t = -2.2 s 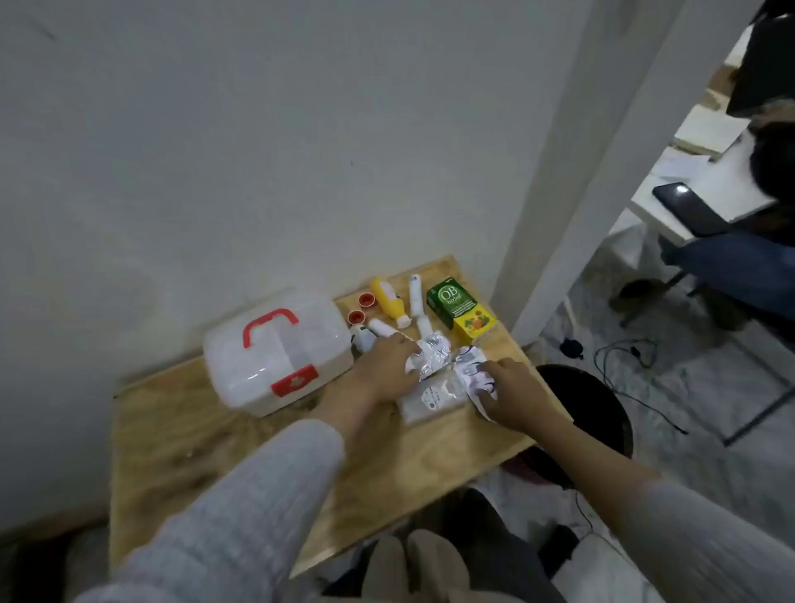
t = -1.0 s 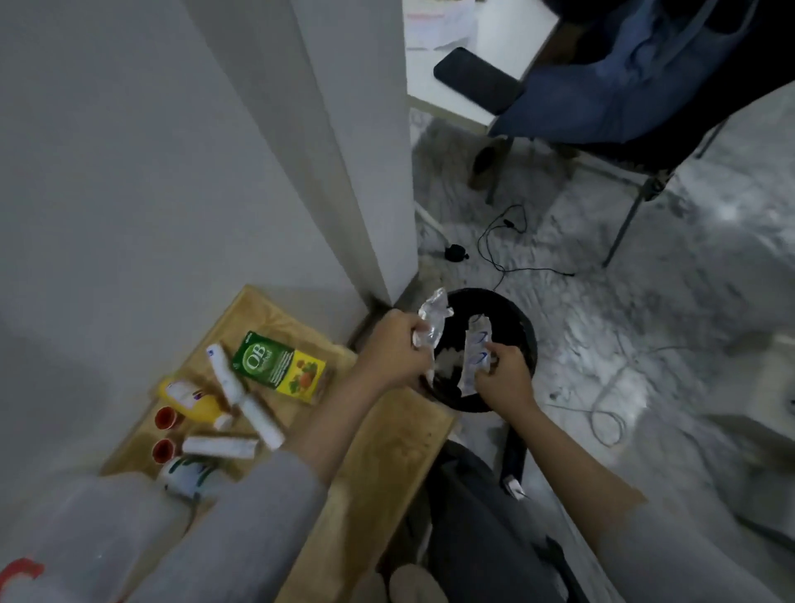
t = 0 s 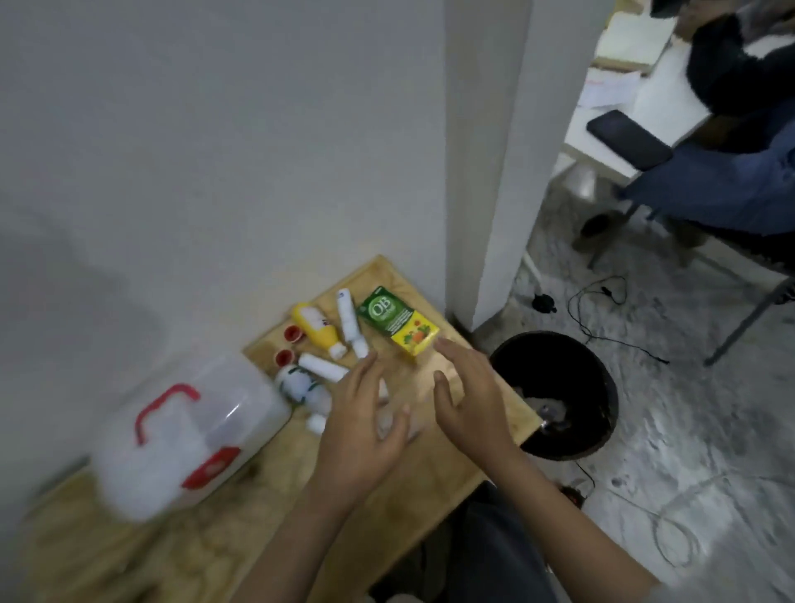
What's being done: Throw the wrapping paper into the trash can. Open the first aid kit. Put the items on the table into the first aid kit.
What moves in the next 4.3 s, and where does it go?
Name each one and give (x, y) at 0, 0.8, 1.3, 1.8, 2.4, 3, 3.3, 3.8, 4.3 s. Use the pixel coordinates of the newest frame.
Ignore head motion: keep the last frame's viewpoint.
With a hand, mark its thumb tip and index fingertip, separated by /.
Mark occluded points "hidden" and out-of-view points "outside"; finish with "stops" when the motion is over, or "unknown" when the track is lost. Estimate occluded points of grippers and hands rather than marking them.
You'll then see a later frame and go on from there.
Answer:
first aid kit with clear lid and red handle: (186, 433) (186, 433) (186, 433) (202, 439) (193, 416) (195, 420) stops
green and yellow medicine box: (399, 321) (399, 321) (399, 321) (399, 321) (399, 321) (399, 321) (399, 321) (392, 321) (239, 422)
left hand: (407, 401)/(391, 353) (197, 512)/(144, 486) (199, 510)/(143, 489) (196, 504)/(95, 519) (187, 496)/(63, 532) (183, 497)/(78, 519) (184, 497)/(89, 517) (186, 496)/(101, 512) (186, 499)/(100, 516)
right hand: (438, 373)/(434, 345) (234, 462)/(207, 458) (237, 463)/(221, 450) (218, 454)/(209, 450) (45, 344)/(57, 336) (120, 361)/(104, 330) (335, 361)/(329, 338) (400, 353)/(408, 327) (258, 404)/(243, 382)

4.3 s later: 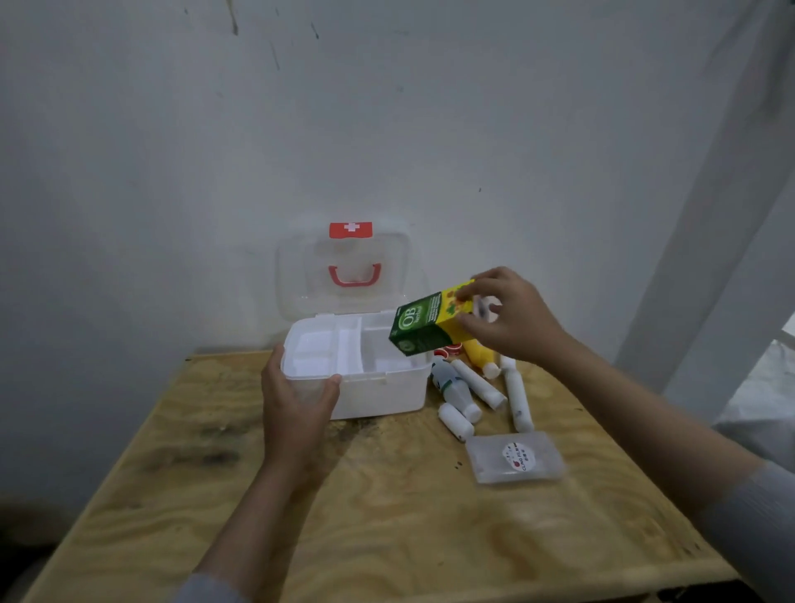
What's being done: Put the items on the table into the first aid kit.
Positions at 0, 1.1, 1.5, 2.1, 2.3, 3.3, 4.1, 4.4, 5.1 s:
green and yellow medicine box: (435, 320) (378, 357) stops
clear flat plastic case with round sticker: (514, 458) (514, 458) (514, 458) (518, 460) (514, 423) (373, 347) (367, 353) stops
left hand: (336, 377)/(286, 341) (337, 377)/(286, 341) (336, 378)/(287, 345) (335, 377)/(287, 346) (336, 377)/(284, 343) (345, 364)/(310, 333) (345, 362)/(307, 332) (345, 362)/(303, 326) (345, 362)/(300, 326)
right hand: (458, 314)/(455, 295) (390, 344)/(391, 331) (503, 394)/(500, 384) (555, 486)/(548, 452) (547, 449)/(545, 412) (384, 355)/(389, 337) (429, 318)/(423, 306) (494, 371)/(491, 367) (470, 386)/(472, 384)

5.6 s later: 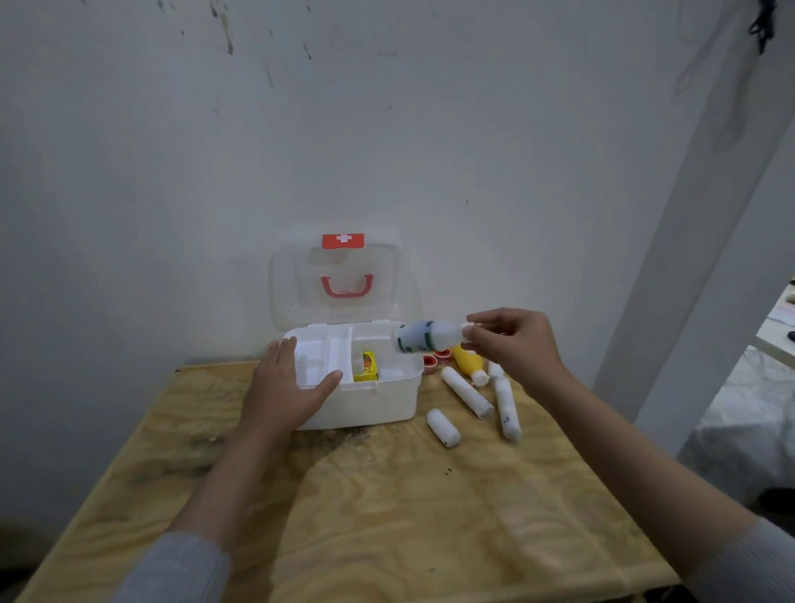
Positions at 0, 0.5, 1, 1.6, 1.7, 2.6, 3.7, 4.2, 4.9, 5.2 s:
white bottle with green label: (430, 336) (365, 364) stops
long white gauze roll: (507, 408) (507, 408) (507, 408) (510, 402) (513, 402) (347, 333) (336, 357) stops
long white gauze roll: (467, 392) (467, 392) (467, 392) (467, 392) (467, 392) (467, 392) (467, 392) (467, 392) (470, 395) (479, 404)
short white gauze roll: (496, 369) (496, 369) (496, 369) (496, 369) (496, 369) (496, 369) (496, 362) (506, 375) (495, 383) (497, 391)
left hand: (339, 370)/(291, 335) (340, 369)/(292, 334) (336, 370)/(290, 334) (337, 370)/(289, 335) (336, 370)/(290, 334) (331, 376)/(293, 331) (324, 383)/(295, 334) stops
right hand: (467, 330)/(467, 322) (367, 355)/(365, 350) (430, 346)/(425, 339) (512, 427)/(508, 413) (515, 430)/(512, 415) (350, 352)/(351, 334) (492, 368)/(488, 348) (491, 383)/(496, 388) (483, 415)/(490, 403) (491, 422)/(502, 416)

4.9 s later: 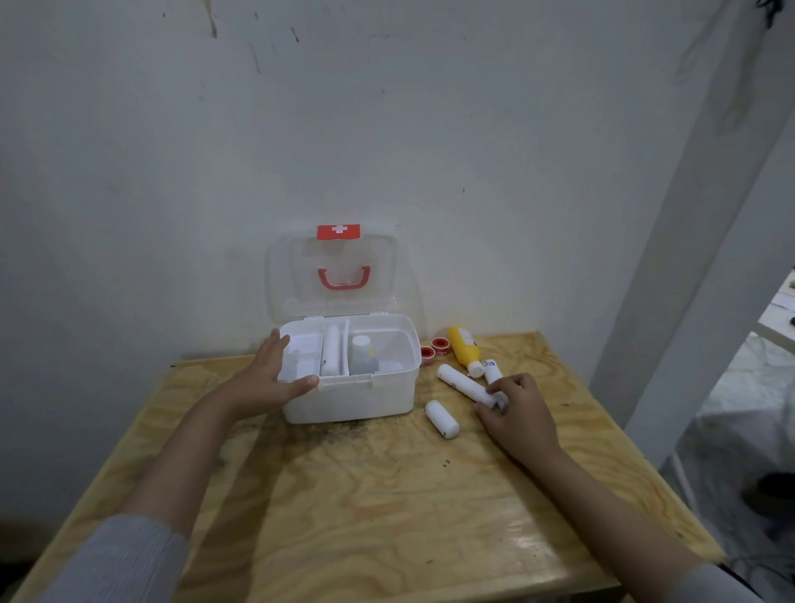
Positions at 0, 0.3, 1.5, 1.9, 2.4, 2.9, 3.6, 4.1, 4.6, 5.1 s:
long white gauze roll: (468, 387) (478, 395) (390, 350) (389, 340) stops
yellow bottle with white cap: (465, 349) (465, 349) (465, 349) (465, 349) (465, 349) (472, 344) (403, 346) (395, 356) stops
short white gauze roll: (441, 419) (441, 419) (441, 419) (441, 419) (441, 419) (441, 419) (441, 419) (441, 419) (442, 416) (344, 326)
left hand: (319, 377)/(291, 332) (320, 378)/(290, 333) (319, 377)/(290, 333) (319, 378)/(291, 332) (318, 378)/(291, 333) (318, 378)/(291, 333) (319, 378)/(290, 333) (319, 378)/(290, 332) (318, 375)/(287, 330) (288, 373)/(275, 340)
right hand: (482, 406)/(489, 394) (490, 413)/(501, 407) (403, 344)/(395, 337) (399, 336)/(386, 328) (463, 350)/(471, 342) (490, 354)/(491, 346) (424, 323)/(423, 313) (408, 340)/(406, 331) (433, 408)/(444, 415) (345, 332)/(350, 318)

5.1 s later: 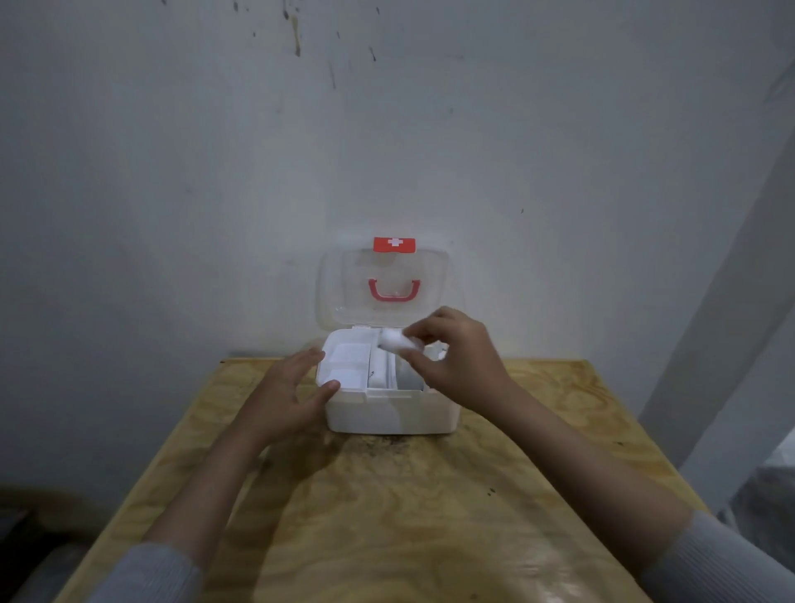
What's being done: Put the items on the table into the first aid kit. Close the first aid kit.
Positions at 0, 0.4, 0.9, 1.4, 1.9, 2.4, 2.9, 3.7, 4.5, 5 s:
short white gauze roll: (399, 341) (340, 374) (346, 379) (346, 379) (346, 379) (346, 379) (346, 379) (346, 379) (346, 379) hidden
pair of red and white tape rolls: (479, 369) (479, 369) (479, 369) (474, 371) (475, 376) (489, 335) (370, 323) (349, 348) stops
right hand: (400, 347)/(405, 333) (351, 370)/(348, 363) (457, 328)/(458, 326) (467, 380)/(461, 379) (468, 384)/(473, 381) (481, 342)/(490, 338) (354, 331)/(364, 322) (386, 278)/(388, 257) (401, 289)/(401, 269) (397, 396)/(403, 376)

